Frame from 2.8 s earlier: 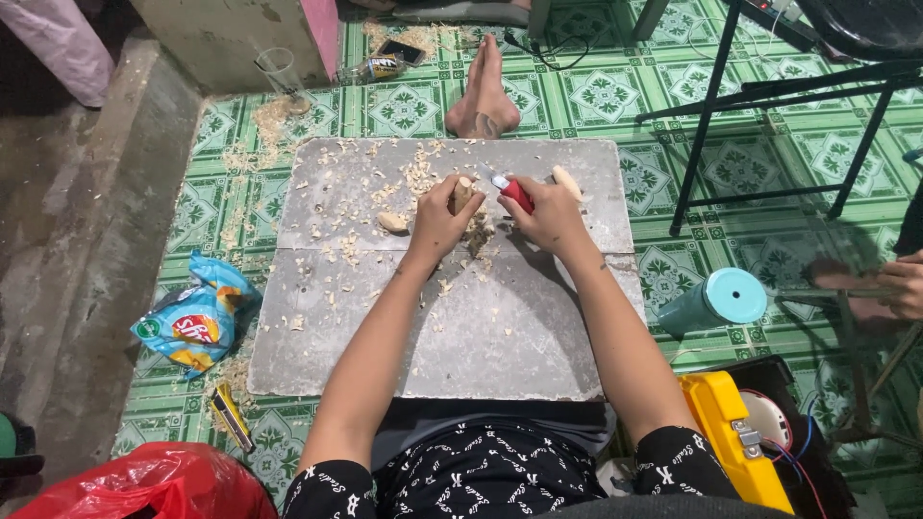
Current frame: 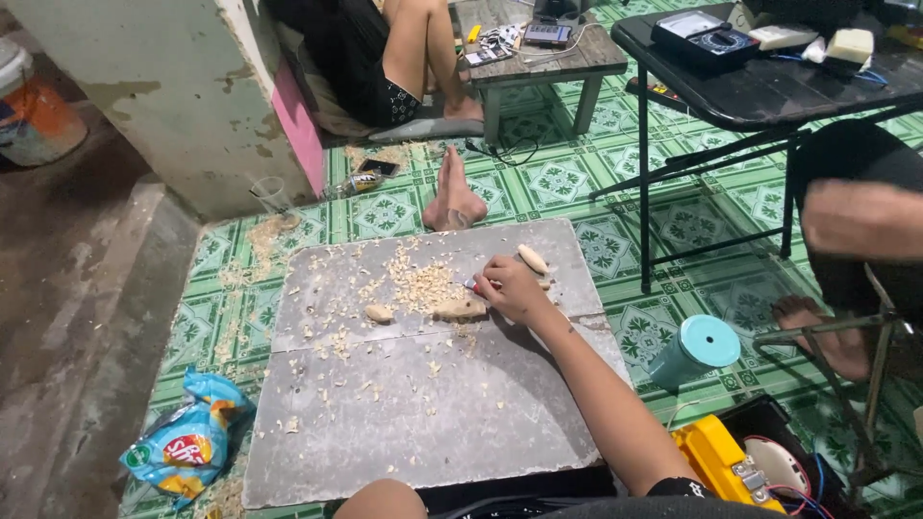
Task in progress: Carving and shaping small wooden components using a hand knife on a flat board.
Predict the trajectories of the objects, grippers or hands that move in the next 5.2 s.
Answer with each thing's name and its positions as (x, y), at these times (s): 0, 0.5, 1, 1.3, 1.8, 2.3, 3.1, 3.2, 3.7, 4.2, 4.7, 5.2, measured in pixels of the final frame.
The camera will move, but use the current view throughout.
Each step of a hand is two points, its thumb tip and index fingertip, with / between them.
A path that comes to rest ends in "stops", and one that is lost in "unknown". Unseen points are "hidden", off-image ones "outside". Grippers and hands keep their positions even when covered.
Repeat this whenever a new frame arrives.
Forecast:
red-handled utility knife: (477, 287) (478, 288) (481, 288) (488, 286) (483, 261) (471, 275) (461, 292) stops
partly carved wooden block: (460, 307) (460, 307) (460, 307) (461, 299) (463, 285) (427, 273) (437, 288) (439, 287) (438, 287) (433, 284) (424, 286) (431, 285)
right hand: (478, 280)/(488, 292) (476, 282)/(486, 295) (482, 285)/(487, 287) (489, 297)/(484, 279) (484, 281)/(484, 253) (470, 289)/(470, 265) (465, 308)/(459, 290) (466, 309)/(460, 291) (465, 307)/(457, 287) (465, 302)/(461, 282) stops

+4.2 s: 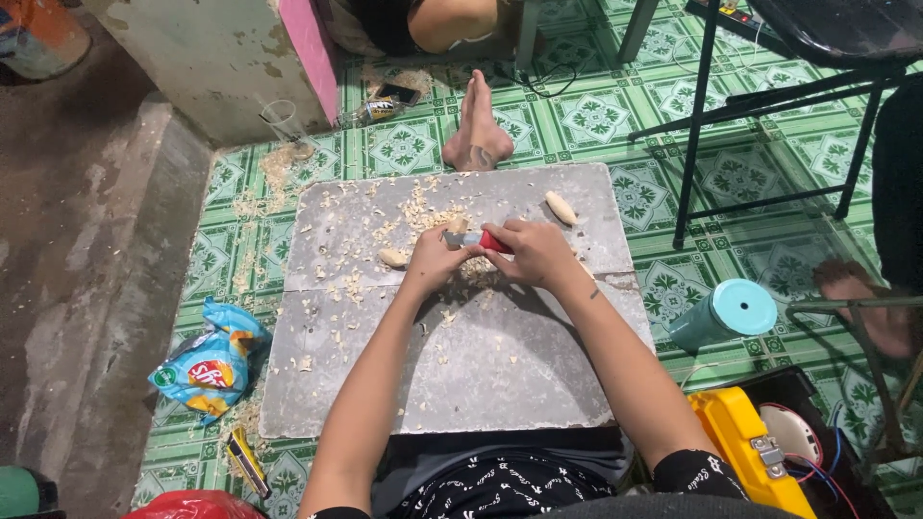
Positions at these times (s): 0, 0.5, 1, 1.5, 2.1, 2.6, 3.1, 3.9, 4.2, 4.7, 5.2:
red-handled utility knife: (483, 239) (485, 233) (487, 238) (486, 236) (488, 225) (490, 232) (490, 236) (519, 248) stops
partly carved wooden block: (456, 231) (445, 233) (454, 233) (450, 237) (438, 224) (462, 243) (457, 266) stops
left hand: (485, 252)/(465, 248) (486, 244)/(457, 244) (483, 247)/(466, 226) (486, 246)/(458, 252) (460, 223)/(440, 238) (477, 246)/(465, 234) (418, 211)/(439, 193) (371, 213)/(433, 180) (375, 218)/(435, 183) (362, 219)/(426, 178) (371, 217)/(440, 180)
right hand: (488, 252)/(486, 230) (488, 247)/(488, 224) (488, 252)/(486, 230) (490, 250)/(488, 228) (488, 240)/(492, 217) (495, 245)/(499, 227) (496, 247)/(499, 229) (458, 266)/(447, 228) (443, 299)/(431, 240) (435, 314)/(417, 263) (440, 280)/(439, 225)

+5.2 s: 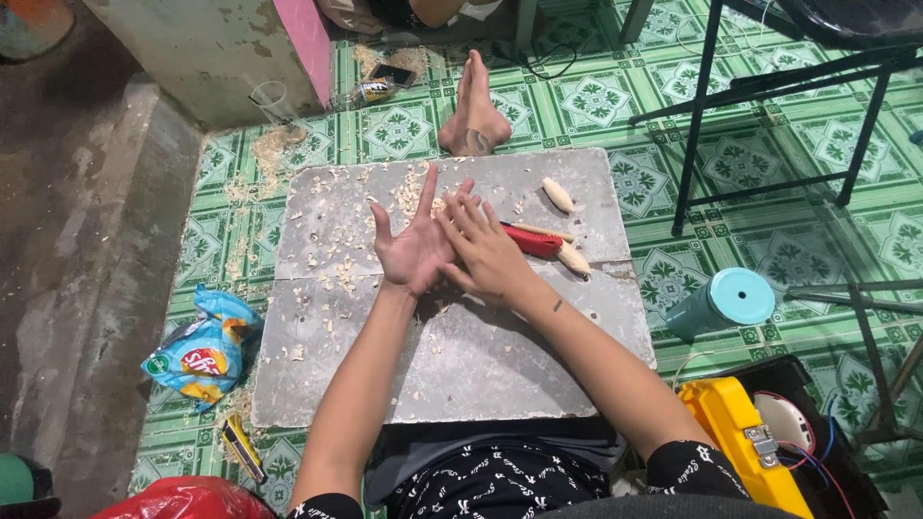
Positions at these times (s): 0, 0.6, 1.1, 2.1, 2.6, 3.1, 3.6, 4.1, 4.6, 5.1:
red-handled utility knife: (525, 241) (525, 241) (525, 241) (525, 241) (525, 241) (525, 241) (525, 241) (500, 240) (499, 233) (497, 204)
partly carved wooden block: (455, 254) (455, 254) (455, 254) (455, 254) (455, 254) (455, 254) (455, 254) (455, 254) (470, 244) (450, 218)
left hand: (366, 205)/(436, 166) (379, 211)/(444, 182) (445, 226)/(436, 185) (420, 205)/(405, 180) (384, 187)/(394, 227) (396, 188)/(397, 229) (374, 188)/(398, 229) (453, 201)/(440, 244) (476, 249)/(464, 233) (467, 220)/(454, 204)
right hand: (437, 268)/(436, 212) (468, 230)/(472, 178) (484, 209)/(499, 229) (491, 222)/(493, 216) (506, 192)/(510, 213) (495, 201)/(516, 229) (517, 205)/(522, 234) (499, 225)/(497, 215) (505, 233)/(498, 209) (503, 220)/(503, 187)

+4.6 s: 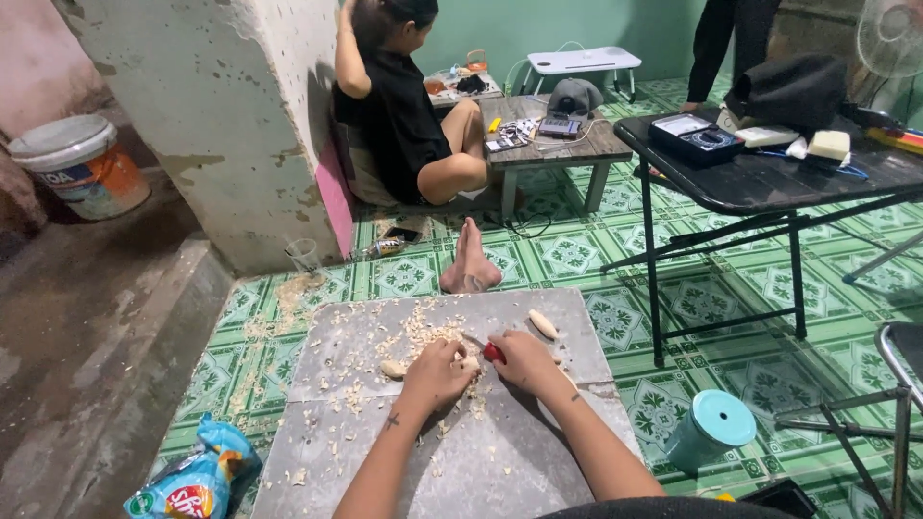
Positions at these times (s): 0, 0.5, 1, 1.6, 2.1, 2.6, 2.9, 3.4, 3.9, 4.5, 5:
red-handled utility knife: (490, 350) (490, 329) (487, 339) (475, 349) (477, 357) (473, 354) (477, 348) (475, 357) (475, 358) (475, 351) (476, 346)
partly carved wooden block: (467, 365) (451, 344) (443, 345) (449, 349) (454, 348) (452, 345) (446, 346) (452, 351) (453, 350) (446, 351) (443, 345)
left hand: (472, 376)/(461, 361) (463, 349)/(452, 335) (448, 334)/(458, 345) (471, 364)/(461, 353) (474, 374)/(465, 365) (477, 369)/(458, 368) (476, 361)/(457, 367) (473, 369)/(456, 370) (476, 370)/(457, 369) (475, 363)/(453, 363) (476, 357)/(448, 365)
right hand: (497, 362)/(490, 341) (494, 349)/(494, 321) (486, 354)/(485, 325) (477, 368)/(470, 342) (478, 374)/(469, 348) (478, 372)/(470, 344) (480, 364)/(472, 338) (480, 374)/(470, 350) (481, 375)/(470, 350) (480, 370)/(476, 344) (479, 366)/(478, 339)

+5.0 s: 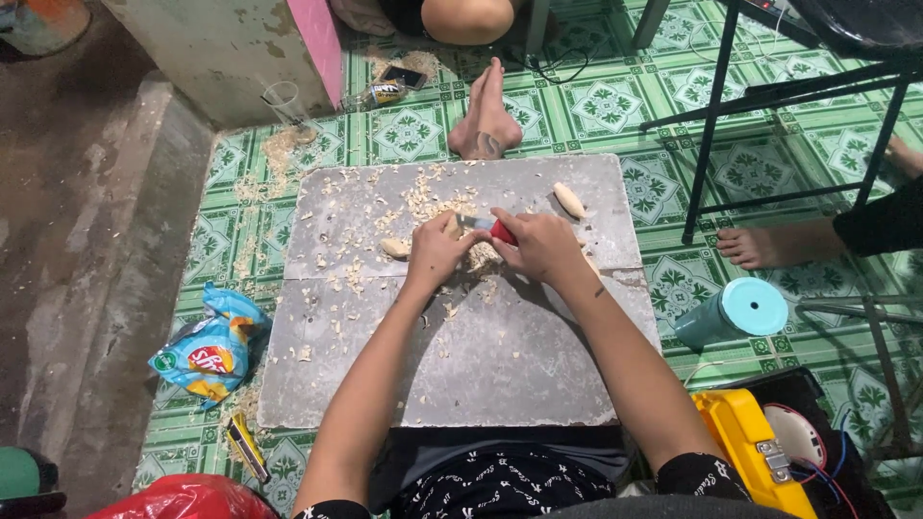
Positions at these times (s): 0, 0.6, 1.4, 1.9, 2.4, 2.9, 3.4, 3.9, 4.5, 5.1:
left hand: (492, 234)/(459, 242) (481, 230)/(468, 232) (488, 245)/(479, 233) (491, 255)/(465, 252) (491, 244)/(464, 243) (492, 253)/(463, 247) (492, 247)/(462, 242) (489, 250)/(459, 244) (492, 252)/(474, 232) (492, 247)/(461, 237)
right hand: (495, 244)/(495, 214) (496, 239)/(498, 210) (492, 251)/(488, 228) (492, 254)/(485, 230) (497, 248)/(493, 218) (493, 256)/(484, 228) (494, 251)/(488, 224) (495, 254)/(485, 222) (493, 258)/(483, 229) (494, 251)/(485, 219)

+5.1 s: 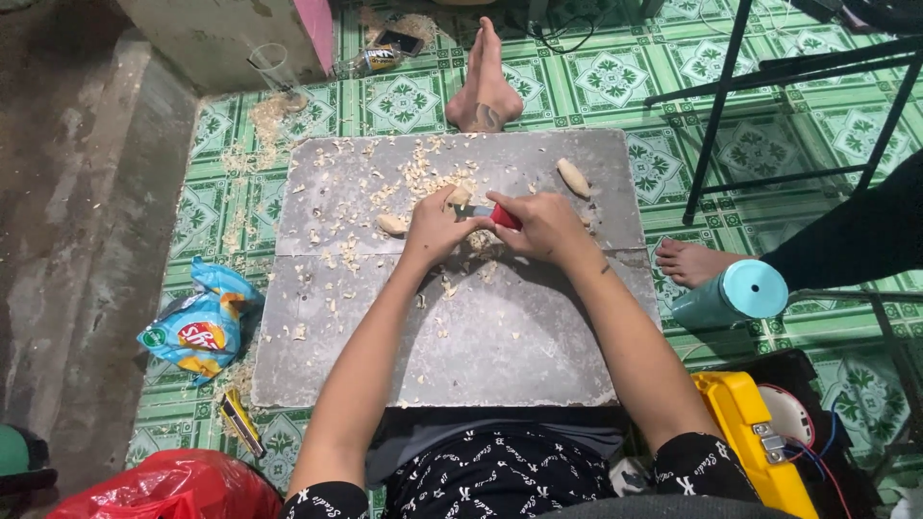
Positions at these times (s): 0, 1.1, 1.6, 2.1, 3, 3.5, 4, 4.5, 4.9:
red-handled utility knife: (495, 213) (496, 201) (495, 207) (505, 189) (495, 219) stops
left hand: (496, 225)/(464, 214) (466, 191)/(468, 183) (494, 214)/(466, 205) (483, 200)/(451, 208) (499, 233)/(477, 227) (512, 230)/(480, 201) (505, 225)/(472, 219) (500, 228)/(484, 219) (497, 227)/(478, 218)
right hand: (497, 229)/(488, 196) (499, 215)/(496, 188) (498, 220)/(495, 194) (503, 204)/(511, 180) (500, 236)/(491, 204) (511, 233)/(506, 209) (503, 232)/(514, 217) (506, 236)/(493, 201) (505, 239)/(492, 206)

